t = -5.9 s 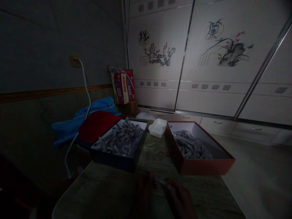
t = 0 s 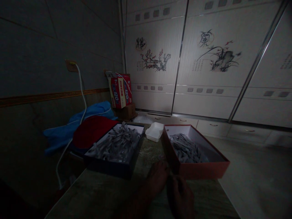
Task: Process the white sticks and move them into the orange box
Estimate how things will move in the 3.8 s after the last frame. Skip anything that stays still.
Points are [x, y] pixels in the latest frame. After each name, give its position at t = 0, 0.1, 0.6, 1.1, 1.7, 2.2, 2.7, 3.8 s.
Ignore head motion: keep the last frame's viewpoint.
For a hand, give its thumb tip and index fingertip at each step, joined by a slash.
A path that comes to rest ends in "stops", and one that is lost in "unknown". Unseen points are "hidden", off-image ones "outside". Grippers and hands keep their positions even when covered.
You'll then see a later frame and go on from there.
white stick: hidden hidden [153, 178] [155, 179] [159, 181] [157, 180] stops
left hand: [167, 176]/[173, 172] [163, 174]/[167, 172] [154, 175]/[156, 172] [157, 184]/[161, 175] [155, 178]/[154, 177] [151, 175]/[152, 175] [151, 172]/[152, 176] [151, 171]/[152, 175]
right hand: [174, 179]/[171, 177] [176, 178]/[173, 177] [167, 183]/[164, 192] [172, 178]/[169, 180] [168, 188]/[167, 189] [164, 184]/[162, 188] stops

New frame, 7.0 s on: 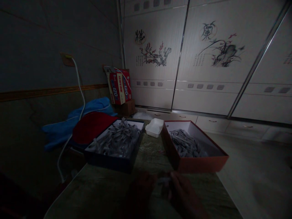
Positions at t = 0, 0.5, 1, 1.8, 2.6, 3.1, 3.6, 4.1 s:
white stick: [162, 181] [161, 196] [189, 179] [189, 138] hidden hidden hidden hidden
white stick: hidden hidden hidden hidden hidden [116, 139] [155, 175] [157, 177]
right hand: [172, 174]/[167, 186] [167, 201]/[163, 201] [184, 187]/[181, 180] [190, 138]/[189, 133] [173, 177]/[170, 173] [172, 178]/[169, 174] [169, 181]/[168, 194] [165, 185]/[165, 197]

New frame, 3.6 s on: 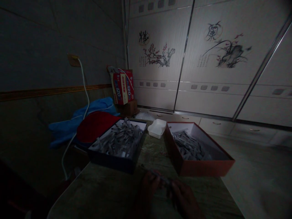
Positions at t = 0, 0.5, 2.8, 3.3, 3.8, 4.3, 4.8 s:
white stick: [158, 176] [159, 178] [175, 194] [177, 210] [207, 187] hidden hidden
left hand: [161, 175]/[159, 176] [158, 174]/[158, 174] [170, 176]/[167, 179] [173, 203]/[176, 199] unknown

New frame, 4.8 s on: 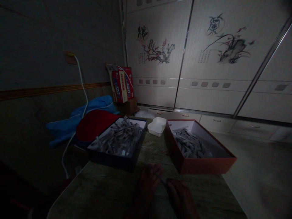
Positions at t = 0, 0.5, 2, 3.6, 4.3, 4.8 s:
white stick: [161, 179] [160, 176] [162, 176] [150, 170] [160, 178] [164, 176]
left hand: [151, 170]/[152, 167] [153, 169]/[153, 168] [154, 169]/[152, 167] [146, 166]/[145, 166] [157, 171]/[157, 173] [163, 177]/[163, 175]
right hand: [169, 184]/[165, 189] [171, 183]/[168, 186] [171, 182]/[168, 185] [200, 177]/[196, 179] [180, 179]/[176, 182] [170, 180]/[169, 183]

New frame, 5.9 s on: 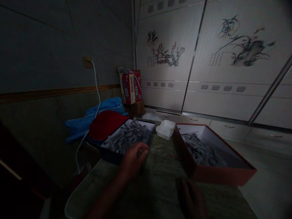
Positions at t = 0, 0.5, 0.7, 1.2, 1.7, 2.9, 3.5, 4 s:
white stick: hidden hidden [138, 134] [166, 177] [165, 175] [165, 177] [164, 176] [169, 180]
left hand: [146, 153]/[149, 151] [134, 144]/[135, 146] [137, 137]/[139, 137] [160, 164]/[159, 168] [170, 176]/[168, 178] unknown
right hand: [182, 183]/[178, 183] [179, 182]/[175, 184] [179, 182]/[175, 186] [183, 180]/[179, 196] [185, 189]/[180, 197] [181, 190]/[179, 199] [181, 190]/[179, 196] [184, 189]/[181, 197]

